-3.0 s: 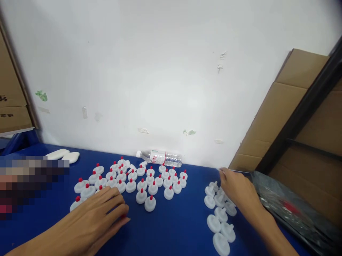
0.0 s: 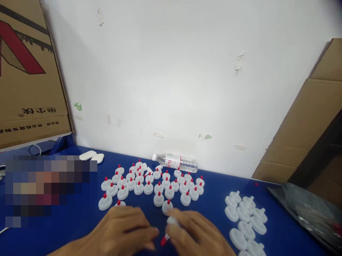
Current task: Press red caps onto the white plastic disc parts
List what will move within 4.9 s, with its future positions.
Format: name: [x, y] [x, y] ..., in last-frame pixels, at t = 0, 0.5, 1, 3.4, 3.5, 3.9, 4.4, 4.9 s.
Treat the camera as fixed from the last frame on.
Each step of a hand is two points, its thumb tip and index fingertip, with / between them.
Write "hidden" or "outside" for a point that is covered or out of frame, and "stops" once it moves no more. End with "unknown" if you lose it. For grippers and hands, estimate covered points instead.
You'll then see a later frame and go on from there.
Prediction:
white plastic disc: [173, 225] [186, 210] [189, 211] stops
white plastic disc: hidden hidden hidden hidden [167, 237] [172, 226] [175, 222] [179, 218]
small red cap: [164, 242] [188, 205] [191, 204] stops
small red cap: hidden hidden hidden [151, 241] [153, 238] [172, 212] [176, 212] [181, 212]
left hand: [151, 239]/[157, 239] [137, 210]/[137, 216] [138, 205]/[137, 214] [151, 241]/[149, 252] [153, 239]/[151, 250] [142, 216]/[137, 222] [138, 222]/[129, 230] [141, 234]/[132, 236]
right hand: [175, 229]/[166, 230] [190, 206]/[186, 204] [228, 180]/[232, 186] unknown

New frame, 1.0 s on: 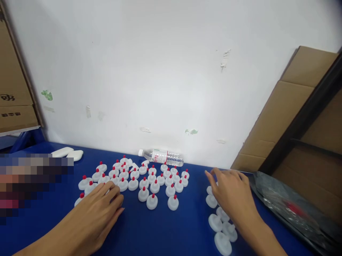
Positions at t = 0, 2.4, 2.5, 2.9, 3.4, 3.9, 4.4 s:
white plastic disc: hidden hidden [148, 232] [153, 221] [157, 217] [161, 212] [161, 212]
small red cap: hidden [129, 240] [132, 236] [155, 207] [159, 206] [164, 206] [164, 206]
left hand: [120, 204]/[119, 213] [129, 239]/[129, 250] [133, 236]/[132, 247] [124, 214]/[118, 221] [120, 221]/[110, 229] [123, 232]/[114, 235] [126, 218]/[126, 227]

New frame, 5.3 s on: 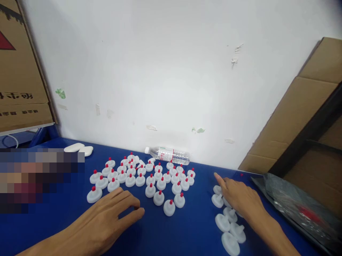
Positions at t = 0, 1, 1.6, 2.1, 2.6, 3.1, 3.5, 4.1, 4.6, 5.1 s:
white plastic disc: [169, 208] [169, 208] [169, 208] [169, 208] [169, 208] [169, 208] [169, 194] stops
white plastic disc: hidden [187, 185] [155, 239] [153, 234] [150, 229] [140, 196] [140, 191] stops
white plastic disc: [217, 190] [217, 190] [217, 190] [217, 190] [217, 190] [217, 190] [217, 190] [214, 189] [213, 180] [202, 175]
small red cap: [171, 202] [171, 202] [171, 202] [171, 202] [171, 202] [171, 202] [172, 190] stops
small red cap: hidden hidden hidden [140, 234] [141, 229] [140, 188] stops
left hand: [126, 209]/[143, 217] [125, 208]/[149, 211] [129, 227]/[148, 237] [136, 228]/[146, 242] [138, 228]/[150, 234] [134, 203]/[143, 199] [134, 214]/[147, 208] [124, 198]/[122, 204] [123, 200]/[121, 204] [118, 203]/[119, 207]
right hand: [218, 176]/[223, 189] [190, 192]/[186, 176] [152, 245]/[146, 227] unknown

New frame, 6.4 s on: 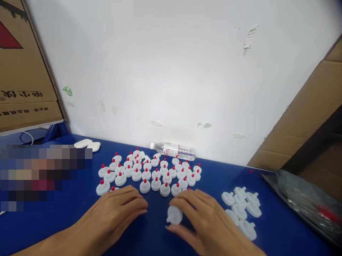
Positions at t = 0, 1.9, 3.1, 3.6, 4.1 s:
white plastic disc: [175, 215] [156, 241] hidden [135, 187] [135, 187]
small red cap: hidden [147, 234] hidden [135, 182] [135, 182]
left hand: [142, 204]/[148, 211] [145, 233]/[145, 247] unknown
right hand: [170, 225]/[170, 206] [145, 251]/[152, 221] [184, 197]/[175, 196] [252, 170]/[255, 176] [249, 195]/[253, 191]

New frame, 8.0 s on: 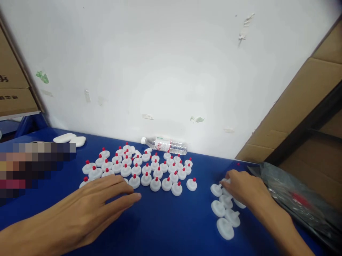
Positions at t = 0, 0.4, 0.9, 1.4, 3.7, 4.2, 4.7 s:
white plastic disc: [226, 183] [218, 154] [154, 212] [150, 217] [188, 198] stops
white plastic disc: [228, 191] [228, 191] [228, 191] [228, 191] [228, 191] [225, 188] [204, 158]
small red cap: hidden hidden hidden [138, 211] [191, 192] stops
right hand: [226, 178]/[229, 183] [216, 159]/[218, 154] [151, 219]/[151, 197] [144, 230]/[146, 203] [230, 186]/[230, 191] [227, 185]/[227, 189] [208, 166]/[210, 153]

